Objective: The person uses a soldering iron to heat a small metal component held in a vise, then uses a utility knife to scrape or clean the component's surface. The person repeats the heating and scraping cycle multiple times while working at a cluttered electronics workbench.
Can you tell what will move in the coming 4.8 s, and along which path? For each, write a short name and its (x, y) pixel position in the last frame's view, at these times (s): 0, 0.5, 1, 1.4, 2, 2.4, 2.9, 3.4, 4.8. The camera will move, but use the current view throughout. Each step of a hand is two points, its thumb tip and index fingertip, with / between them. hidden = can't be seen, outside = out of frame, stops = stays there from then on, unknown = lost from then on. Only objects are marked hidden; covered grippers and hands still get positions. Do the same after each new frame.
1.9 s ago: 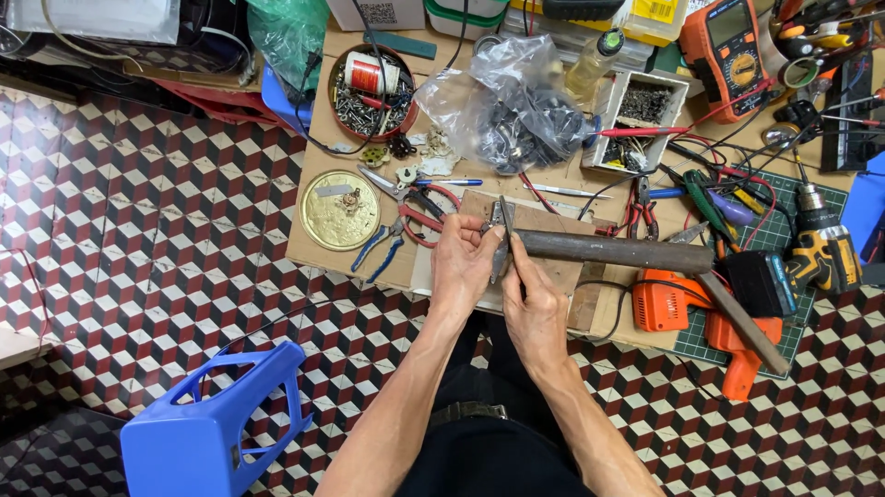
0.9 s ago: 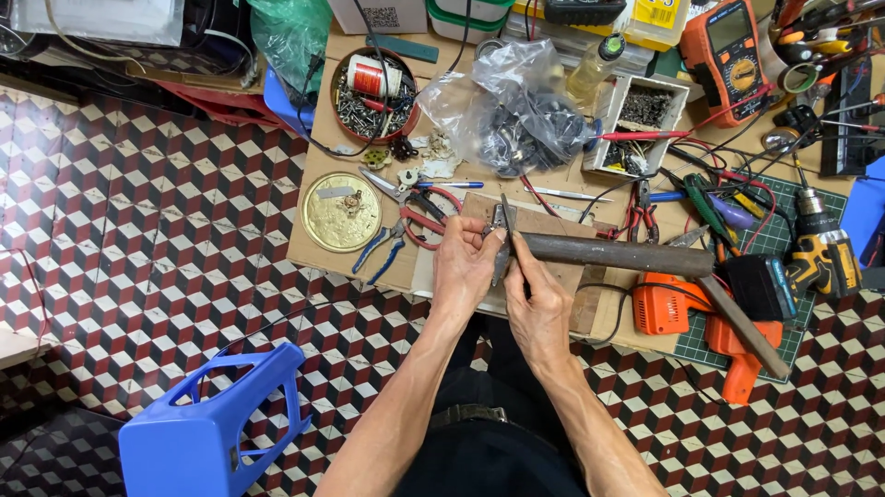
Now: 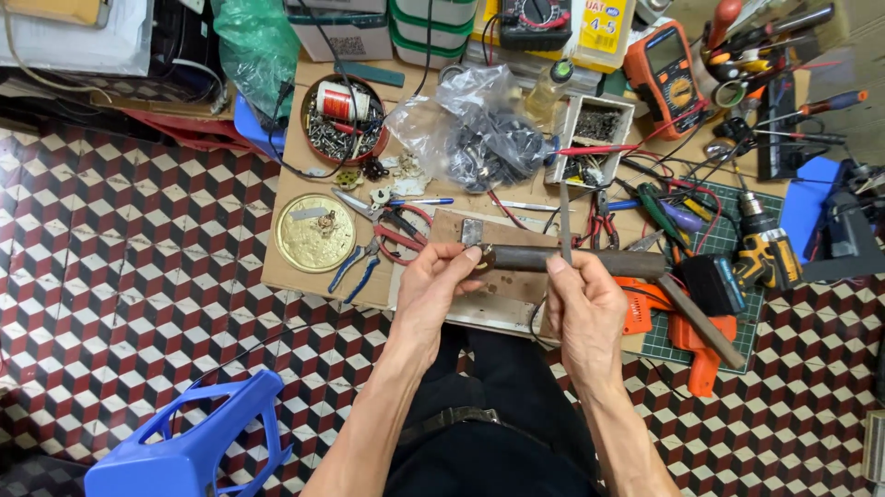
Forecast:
small round metal component: (483, 255) (498, 255) (504, 249) (498, 248) (494, 254) (491, 263) (493, 260) (449, 253) (431, 266)
flat metal file: (566, 228) (515, 189) (521, 189) (518, 195) (520, 202) (511, 211) (510, 214) hidden hidden
green-handled utility knife: (661, 215) (661, 215) (661, 215) (661, 215) (661, 215) (661, 215) (661, 215) (660, 220) (749, 176)
left hand: (471, 252)/(468, 252) (484, 247)/(479, 242) (495, 245)/(487, 237) (493, 247)/(485, 236) (488, 253)/(482, 238) (482, 254)/(475, 245) (483, 255)/(477, 245) (447, 257)/(441, 245) (442, 273)/(445, 269)
right hand: (556, 264)/(544, 263) (530, 239)/(520, 251) (530, 235)/(526, 242) (530, 242)/(521, 244) (525, 252)/(518, 252) (517, 254)/(510, 255) (522, 255)/(512, 254) (680, 255)/(676, 254) (733, 198)/(740, 201)

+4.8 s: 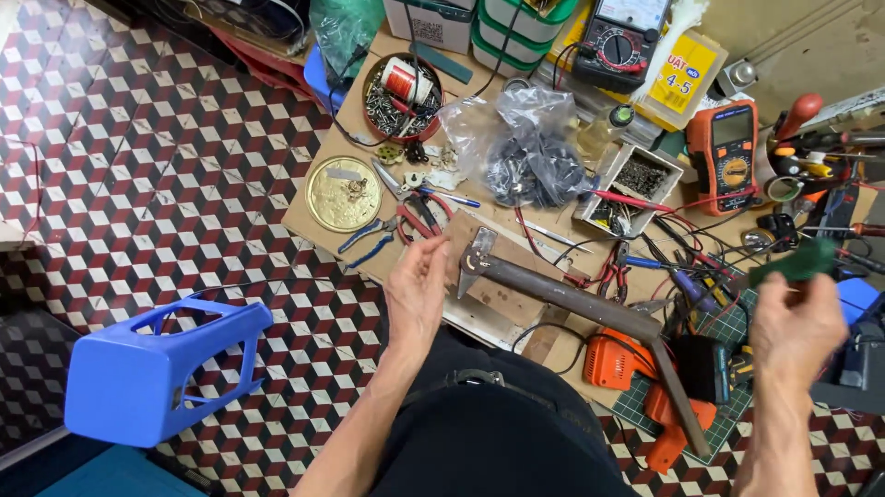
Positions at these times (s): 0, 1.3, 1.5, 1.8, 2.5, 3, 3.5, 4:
small round metal component: (448, 244) (468, 259) stops
green-handled utility knife: (791, 265) (577, 279) (551, 275) (565, 275) (541, 281) (530, 290) (527, 297) (537, 297)
left hand: (456, 253)/(460, 252) (478, 265)/(459, 244) stops
right hand: (767, 281)/(773, 287) (517, 273)/(518, 268) (508, 272)/(512, 267) (505, 273)/(507, 266) (494, 272)/(495, 263) stops

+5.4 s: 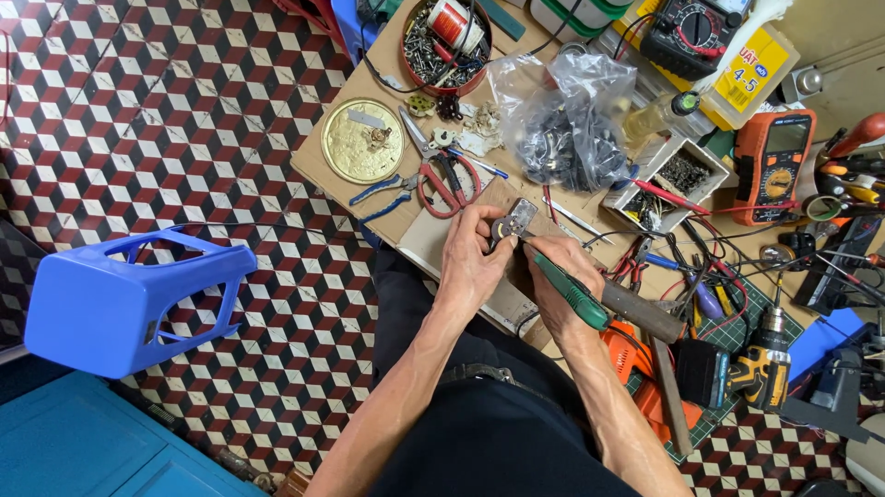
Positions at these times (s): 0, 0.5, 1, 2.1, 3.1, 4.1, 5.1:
green-handled utility knife: (568, 289) (569, 286) (565, 289) (562, 287) (568, 289) (566, 288) (620, 271)
right hand: (527, 251)/(531, 242) (526, 253)/(530, 244) (527, 255)/(529, 245) (526, 256)/(528, 247) (526, 254)/(529, 245) (524, 255)/(528, 244) (549, 260)/(550, 252)

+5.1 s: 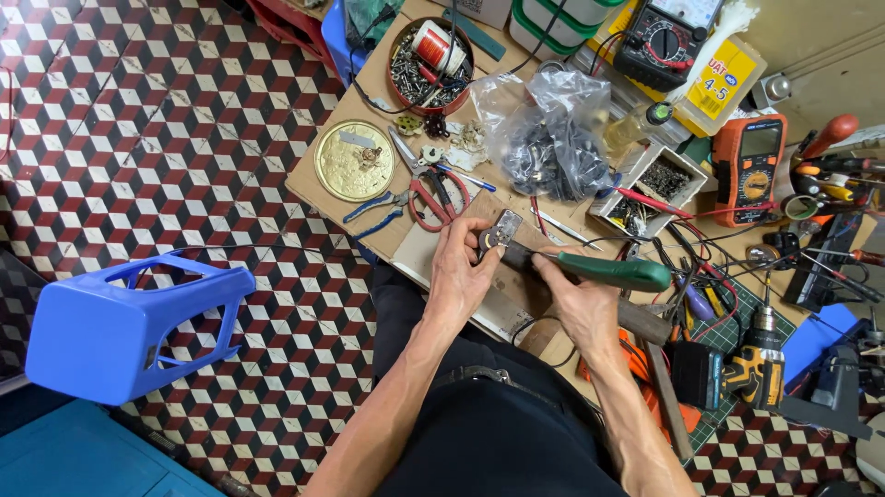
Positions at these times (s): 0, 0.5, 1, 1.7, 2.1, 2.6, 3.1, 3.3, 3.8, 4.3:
small round metal component: (491, 240) (502, 243) (503, 243) (574, 274) (576, 281) (569, 279) (561, 279) (548, 287) (483, 253) (470, 248)
green-handled utility knife: (610, 271) (744, 310) (675, 310) (717, 290) stops
left hand: (500, 251)/(485, 225) (510, 255)/(498, 227) (510, 256)/(501, 227) (568, 276)/(567, 256) (574, 285)/(571, 262) (564, 279)/(560, 263) (559, 281)/(553, 265) (551, 289)/(547, 282) (487, 253)/(483, 248) (473, 244)/(467, 231)
right hand: (540, 263)/(541, 256) (695, 327)/(685, 331) (654, 330)/(644, 335) (709, 314)/(699, 298) (610, 282)/(592, 277) (608, 282)/(580, 280) (584, 286)/(570, 283) (570, 295)/(556, 293) (783, 363)/(761, 355) (653, 307)/(665, 307)

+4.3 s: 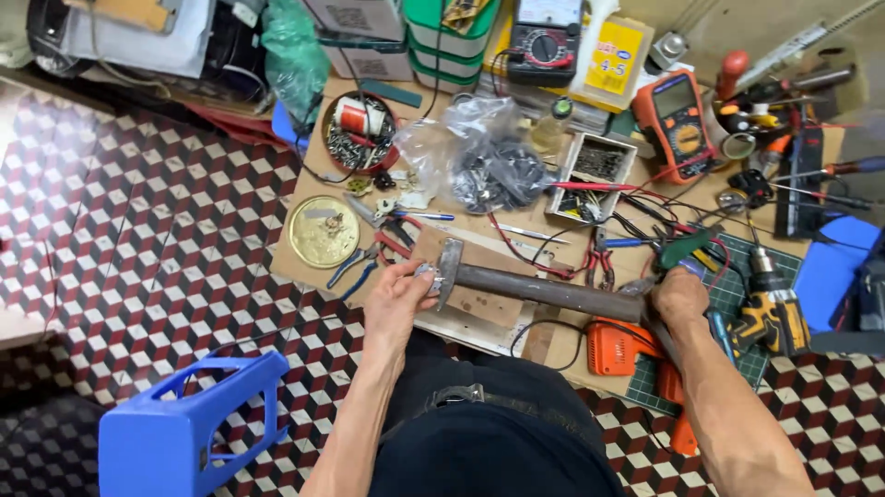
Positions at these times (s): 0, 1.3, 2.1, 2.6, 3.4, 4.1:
left hand: (428, 275)/(425, 264) (448, 275)/(444, 266) stops
right hand: (657, 284)/(672, 280) (461, 322)/(468, 288) (454, 337)/(461, 303) (451, 323)/(455, 289) (451, 323)/(454, 285) (449, 314)/(453, 281)

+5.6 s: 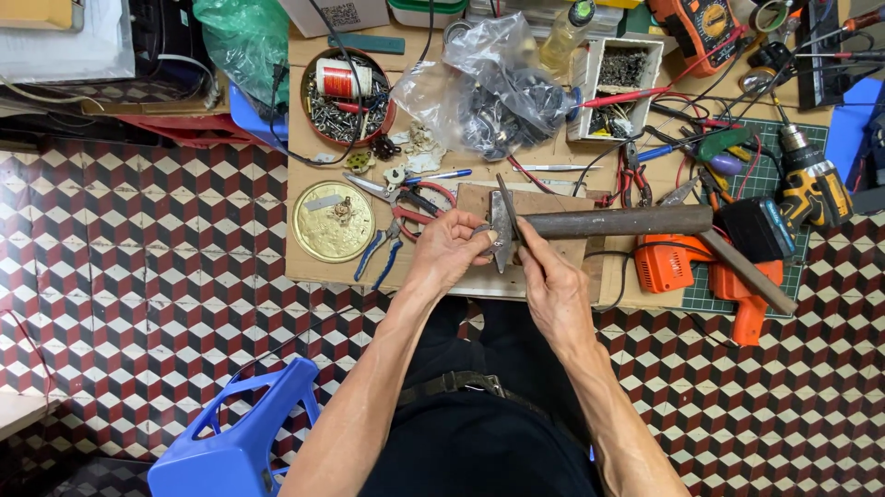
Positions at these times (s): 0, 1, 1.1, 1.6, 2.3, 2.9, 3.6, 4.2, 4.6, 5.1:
flat metal file: (512, 213) (517, 233) (515, 233) (518, 248) (510, 239) (520, 220) (509, 228) (515, 249) (519, 229) (517, 245)
right hand: (526, 256)/(524, 220) (532, 274)/(529, 240) (533, 275)/(527, 240) (534, 290)/(531, 256) (527, 280)/(522, 246) (533, 264)/(530, 228) (524, 273)/(521, 240) (525, 287)/(522, 255) (530, 273)/(532, 237) (522, 287)/(526, 253)

